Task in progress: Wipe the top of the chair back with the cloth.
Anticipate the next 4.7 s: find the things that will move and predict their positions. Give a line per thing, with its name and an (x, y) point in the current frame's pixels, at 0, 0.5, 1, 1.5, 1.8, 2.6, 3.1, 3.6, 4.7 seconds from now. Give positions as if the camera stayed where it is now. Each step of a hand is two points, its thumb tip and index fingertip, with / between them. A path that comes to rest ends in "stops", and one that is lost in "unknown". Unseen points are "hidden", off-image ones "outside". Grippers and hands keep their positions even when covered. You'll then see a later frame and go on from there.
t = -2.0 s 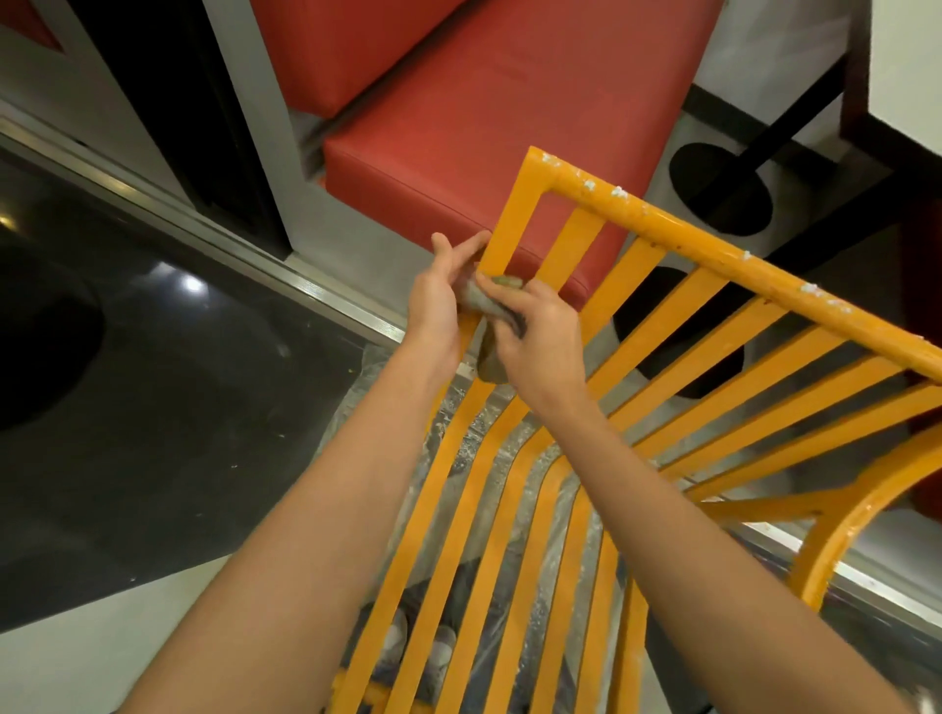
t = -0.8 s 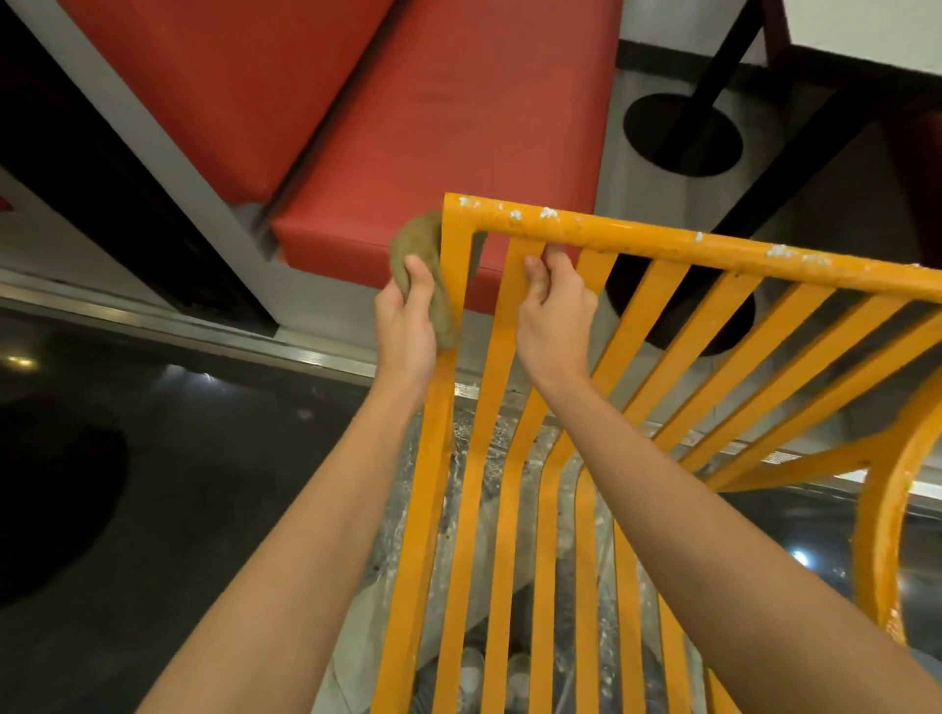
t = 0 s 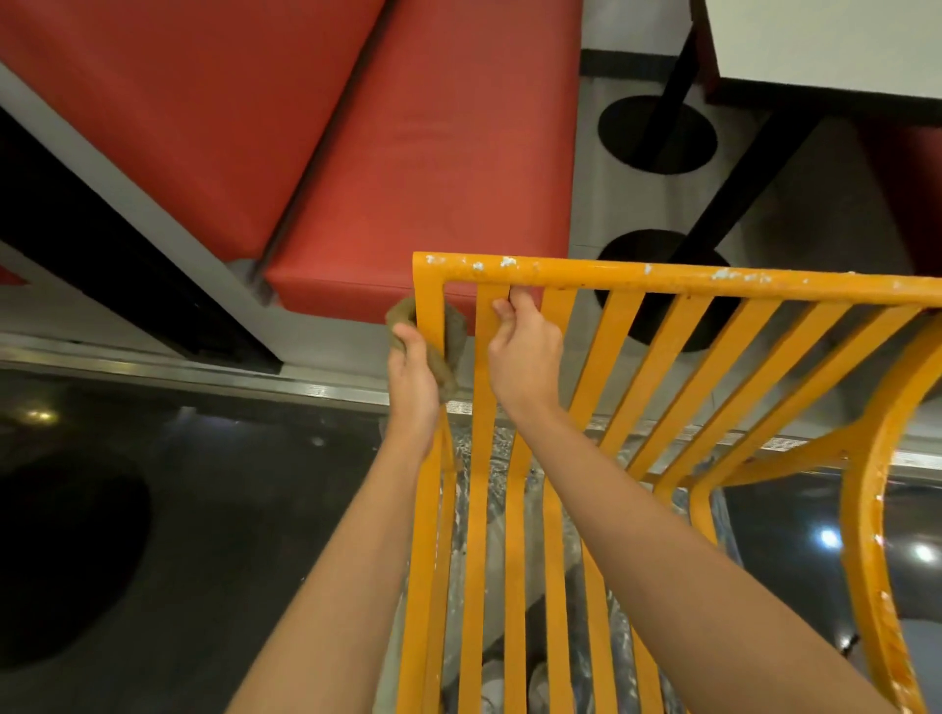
grey-green cloth: (419, 327) (413, 294) (409, 448) (409, 457) (413, 254) (505, 254) (475, 256) (464, 254) (455, 259)
left hand: (401, 317)/(436, 328) (396, 268)/(431, 277) (428, 458)/(410, 427) (425, 459)/(421, 430) (412, 244)/(414, 239) (574, 290)/(566, 248) (519, 279)/(512, 248) (507, 272)/(497, 260) (493, 261)/(493, 251)
right hand: (506, 302)/(496, 301) (507, 305)/(498, 302) (511, 306)/(501, 303) (511, 305)/(501, 306) (505, 302)/(498, 312) (601, 270)/(604, 235) (588, 249)/(582, 243) (586, 248)/(581, 243) (579, 247)/(575, 250)

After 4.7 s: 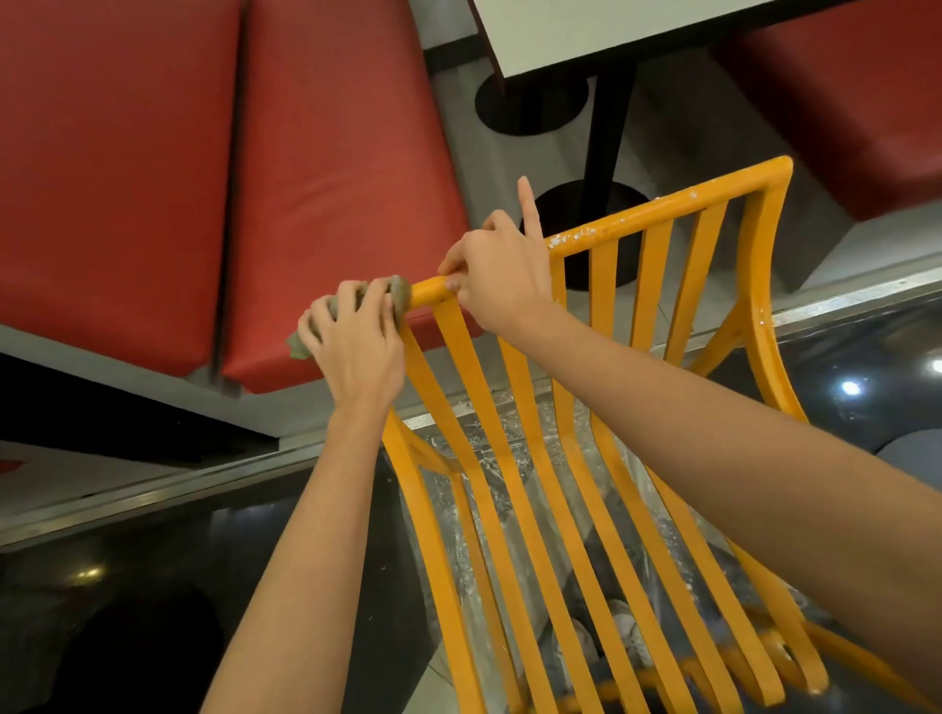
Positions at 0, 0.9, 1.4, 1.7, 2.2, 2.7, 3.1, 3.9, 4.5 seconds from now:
grey-green cloth: (350, 311) (371, 299) (404, 292) (461, 342) (511, 340) (397, 304) (481, 263) (444, 285) (396, 283)
left hand: (378, 302)/(381, 290) (393, 291)/(386, 287) (362, 277)/(374, 248) (396, 303)/(453, 294) (412, 326)/(425, 316) (362, 324)/(360, 284) (361, 331)/(368, 296) (357, 335)/(367, 298) (346, 337)/(355, 296)
right hand: (439, 264)/(441, 265) (446, 281)/(439, 247) (490, 242)/(463, 244) (454, 311)/(458, 293) (514, 281)/(494, 302) (398, 332)/(420, 313) (468, 259)/(482, 262) (457, 294)/(442, 267) (377, 278)/(386, 280)

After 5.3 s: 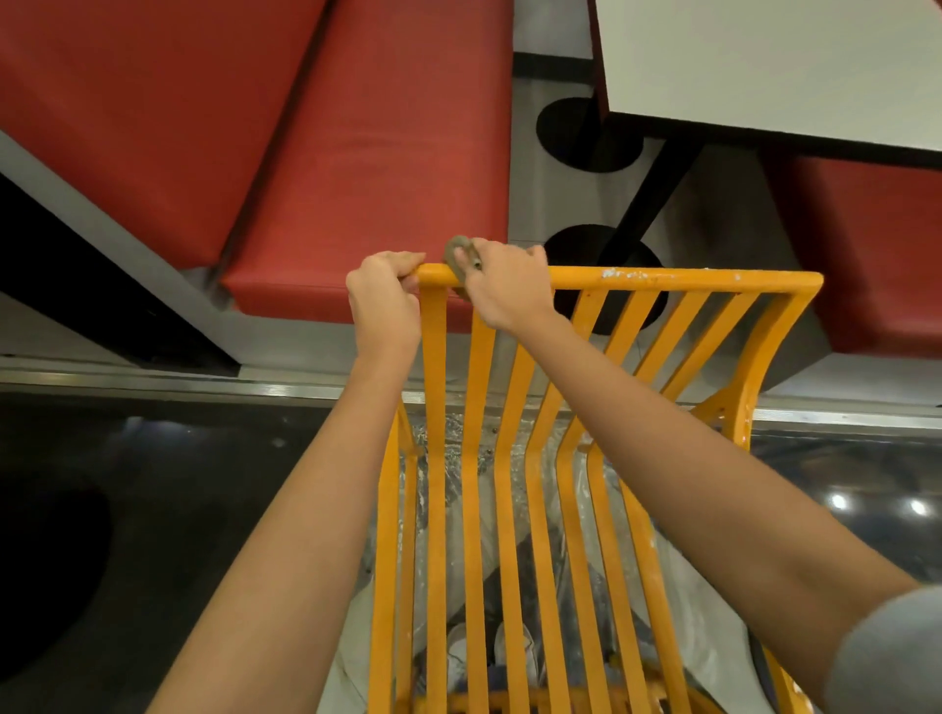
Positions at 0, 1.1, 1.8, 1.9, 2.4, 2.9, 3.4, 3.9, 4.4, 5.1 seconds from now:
grey-green cloth: (465, 256) (468, 320) (451, 344) (450, 356) (428, 354) (575, 333) (601, 268) (582, 263) (532, 266) (626, 277)
left hand: (394, 288)/(415, 255) (399, 283)/(415, 258) (400, 280)/(417, 255) (398, 280)/(416, 256) (397, 278)/(416, 254) (423, 275)/(437, 253) (455, 275)/(475, 265) (456, 270)/(474, 268) (456, 273)/(474, 269) (462, 264)/(476, 260)
right hand: (462, 248)/(471, 272) (485, 294)/(488, 306) (448, 323)/(455, 322) (443, 325)/(454, 327) (417, 337)/(428, 328) (569, 307)/(586, 295) (585, 264)/(582, 264) (571, 246)/(581, 276) (523, 254)/(531, 260) (621, 293)/(616, 251)

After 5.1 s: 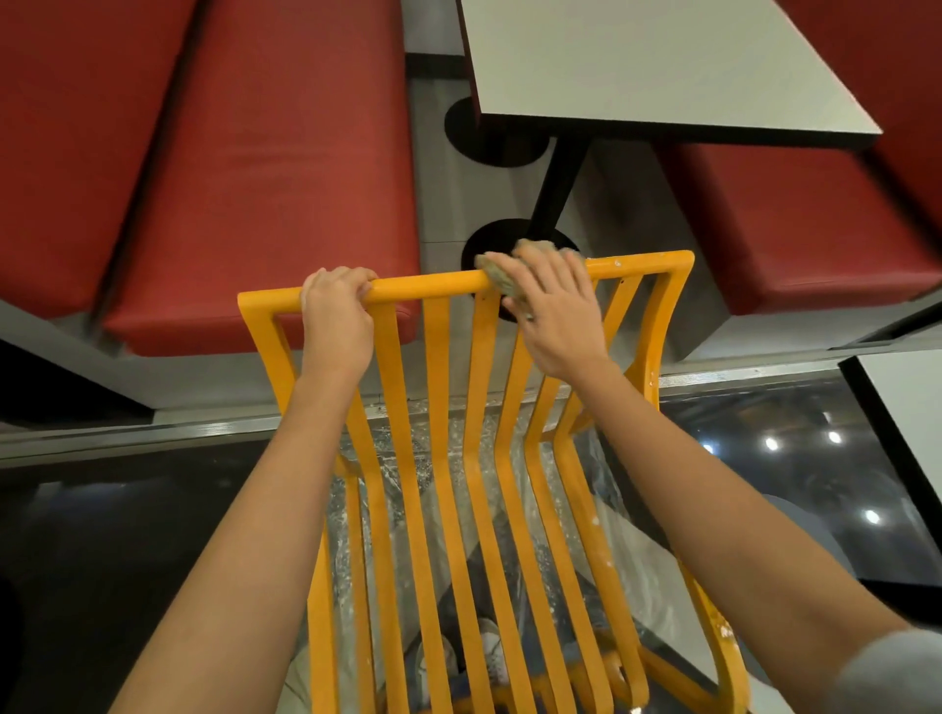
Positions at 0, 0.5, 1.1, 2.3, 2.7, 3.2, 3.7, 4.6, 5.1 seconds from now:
grey-green cloth: (515, 275) (530, 268) (433, 274) (397, 283) (424, 284) (445, 280) (647, 201) (620, 257) (639, 261)
left hand: (349, 282)/(367, 275) (345, 282)/(365, 278) (341, 295)/(368, 293) (242, 319)/(259, 300) (240, 315)/(256, 301) (242, 312)/(257, 301) (323, 278)/(309, 241) (482, 239)/(452, 289) (481, 244)/(457, 295)
right hand: (512, 292)/(502, 251) (502, 258)/(495, 259) (378, 275)/(389, 274) (360, 299)/(365, 276) (420, 297)/(416, 270) (420, 287)/(422, 271) (680, 172)/(656, 183) (650, 224)/(636, 254) (664, 235)/(654, 244)

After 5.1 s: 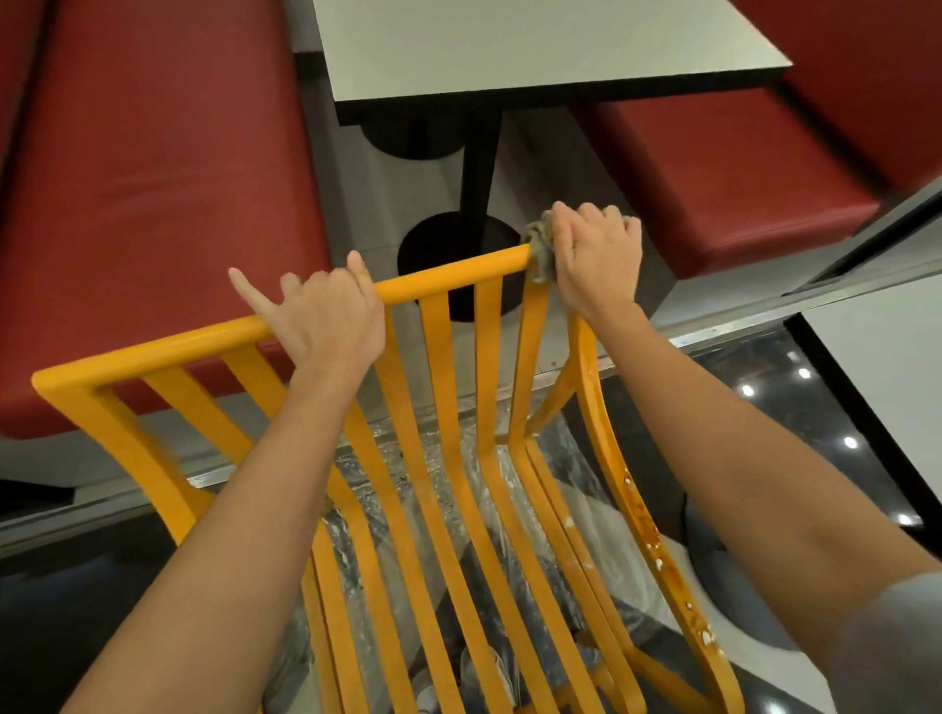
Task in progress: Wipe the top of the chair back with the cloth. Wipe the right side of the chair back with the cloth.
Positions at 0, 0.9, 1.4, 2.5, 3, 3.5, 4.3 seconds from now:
grey-green cloth: (546, 247) (572, 224) (581, 228) (586, 263) (564, 244) (554, 248) (627, 327)
left hand: (348, 259)/(338, 321) (463, 275)/(471, 240) (458, 286)/(480, 229) (454, 286)/(483, 225) (449, 288)/(477, 228) (457, 281)/(477, 231) (572, 278)/(563, 306)
right hand: (565, 214)/(561, 225) (617, 213)/(583, 220) (607, 197)/(565, 229) (597, 258)/(597, 241) (534, 265)/(522, 221) (551, 259)/(537, 221) (695, 263)/(660, 268)

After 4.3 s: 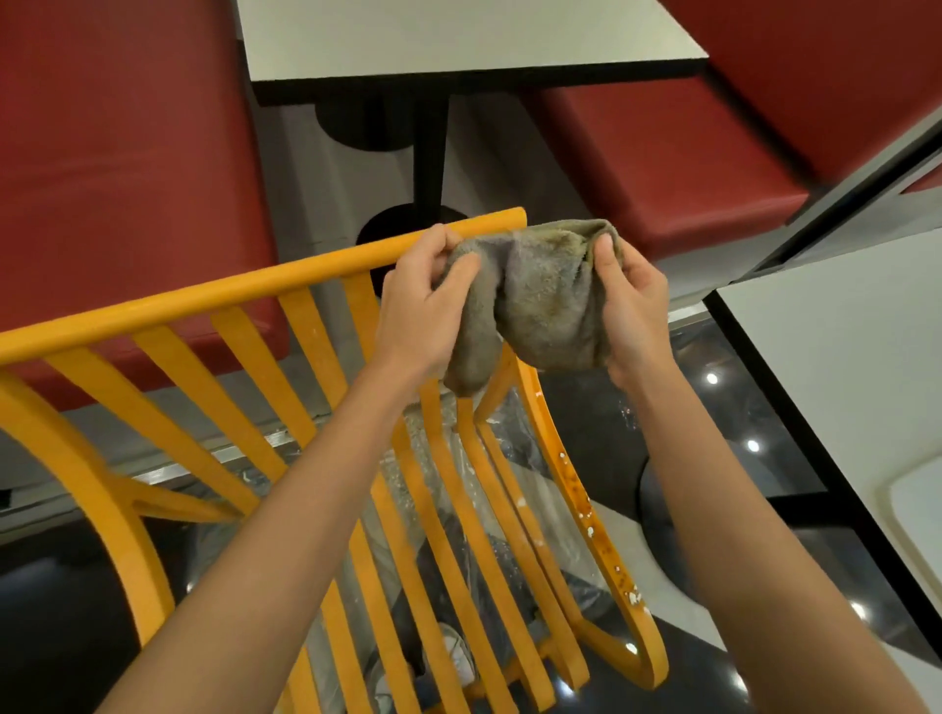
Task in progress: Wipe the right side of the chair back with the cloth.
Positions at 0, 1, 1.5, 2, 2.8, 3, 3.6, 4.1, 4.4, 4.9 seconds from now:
grey-green cloth: (533, 299) (438, 500) (454, 490) (528, 496) (539, 281) (526, 257) (524, 295) (512, 311) (519, 343) (523, 337)
left hand: (474, 251)/(467, 278) (439, 467)/(449, 469) (428, 477)/(417, 496) (487, 474)/(465, 420) (462, 228)/(460, 217) (459, 218)/(465, 208) (454, 218)/(464, 216) (467, 216)/(466, 215) (503, 211)/(514, 195) (506, 213)/(515, 190)
right hand: (596, 237)/(566, 243) (513, 468)/(462, 499) (494, 482)/(494, 466) (599, 487)/(590, 448) (549, 265)/(538, 274) (541, 214)/(521, 234) (518, 282)/(507, 285) (487, 325)/(529, 289) (485, 351)/(516, 314) (496, 332)/(534, 307)

